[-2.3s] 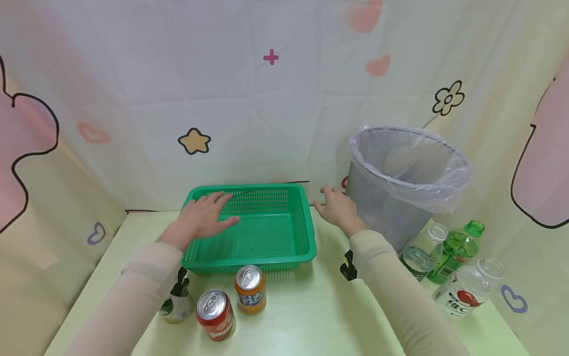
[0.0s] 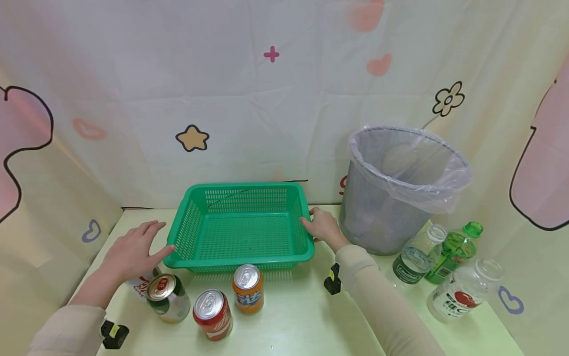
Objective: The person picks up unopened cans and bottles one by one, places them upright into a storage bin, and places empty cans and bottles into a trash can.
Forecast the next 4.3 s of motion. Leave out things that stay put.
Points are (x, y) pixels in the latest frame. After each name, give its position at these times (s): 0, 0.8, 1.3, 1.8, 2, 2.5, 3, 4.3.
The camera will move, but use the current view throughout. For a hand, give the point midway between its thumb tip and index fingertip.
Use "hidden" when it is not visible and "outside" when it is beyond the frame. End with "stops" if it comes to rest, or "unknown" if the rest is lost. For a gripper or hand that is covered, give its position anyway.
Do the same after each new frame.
white and red soda can: (143, 283) (143, 283) (145, 275) (146, 275) (147, 275) (147, 275) (146, 274) (140, 241)
left hand: (178, 232) (163, 245) (165, 257) (163, 263) (163, 263) (164, 263) (164, 263) (159, 227)

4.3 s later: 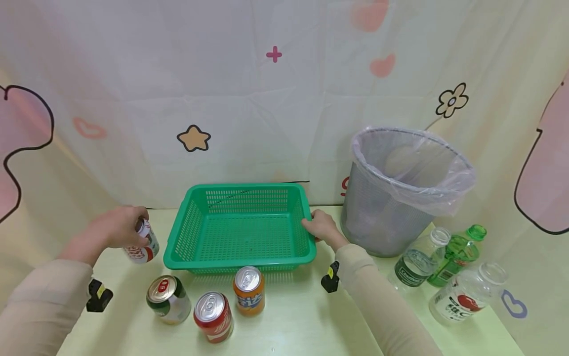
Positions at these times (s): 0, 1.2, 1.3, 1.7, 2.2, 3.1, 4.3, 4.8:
white and red soda can: (140, 242) (162, 207) (166, 206) (181, 205) (194, 213) (202, 227) (208, 226) (210, 221)
left hand: (159, 228) (179, 193) (182, 193) (198, 192) (210, 202) (216, 214) (222, 215) (223, 211)

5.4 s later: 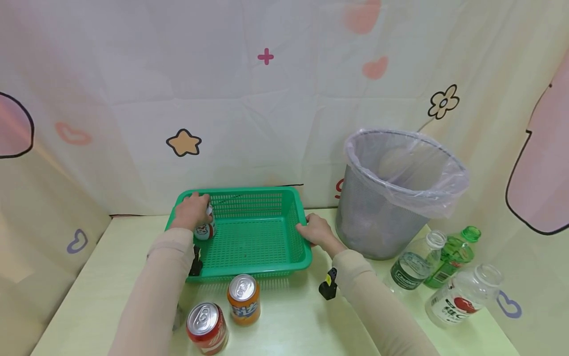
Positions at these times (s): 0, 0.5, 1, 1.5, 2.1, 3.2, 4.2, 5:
left hand: (217, 210) (217, 204) (217, 203) (219, 202) (220, 202) (214, 208) (203, 238) (203, 261)

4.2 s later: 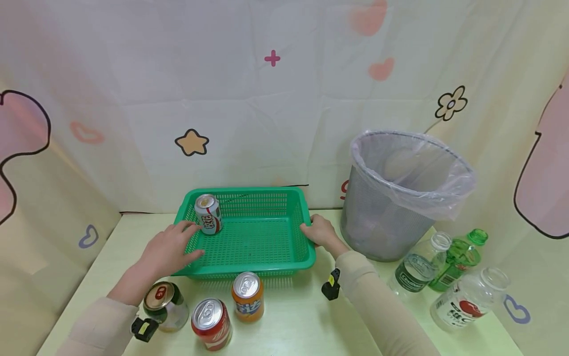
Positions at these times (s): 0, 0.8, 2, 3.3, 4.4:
left hand: (209, 235) (208, 258) (194, 279) (191, 291) (189, 294)

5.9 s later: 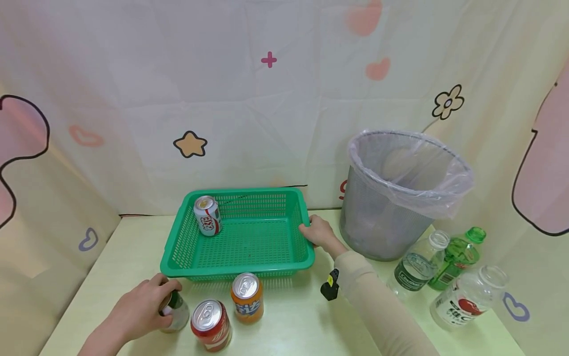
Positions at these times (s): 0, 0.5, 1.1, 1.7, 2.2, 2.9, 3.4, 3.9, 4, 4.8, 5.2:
green and white can with gold top: (172, 309) (172, 309) (171, 305) (169, 299) (171, 284) (181, 256) (192, 245) (197, 242) (198, 241) (200, 236) (203, 236)
left hand: (186, 297) (186, 298) (183, 292) (180, 285) (182, 272) (191, 245) (203, 235) (209, 232) (210, 231) (213, 227) (214, 227)

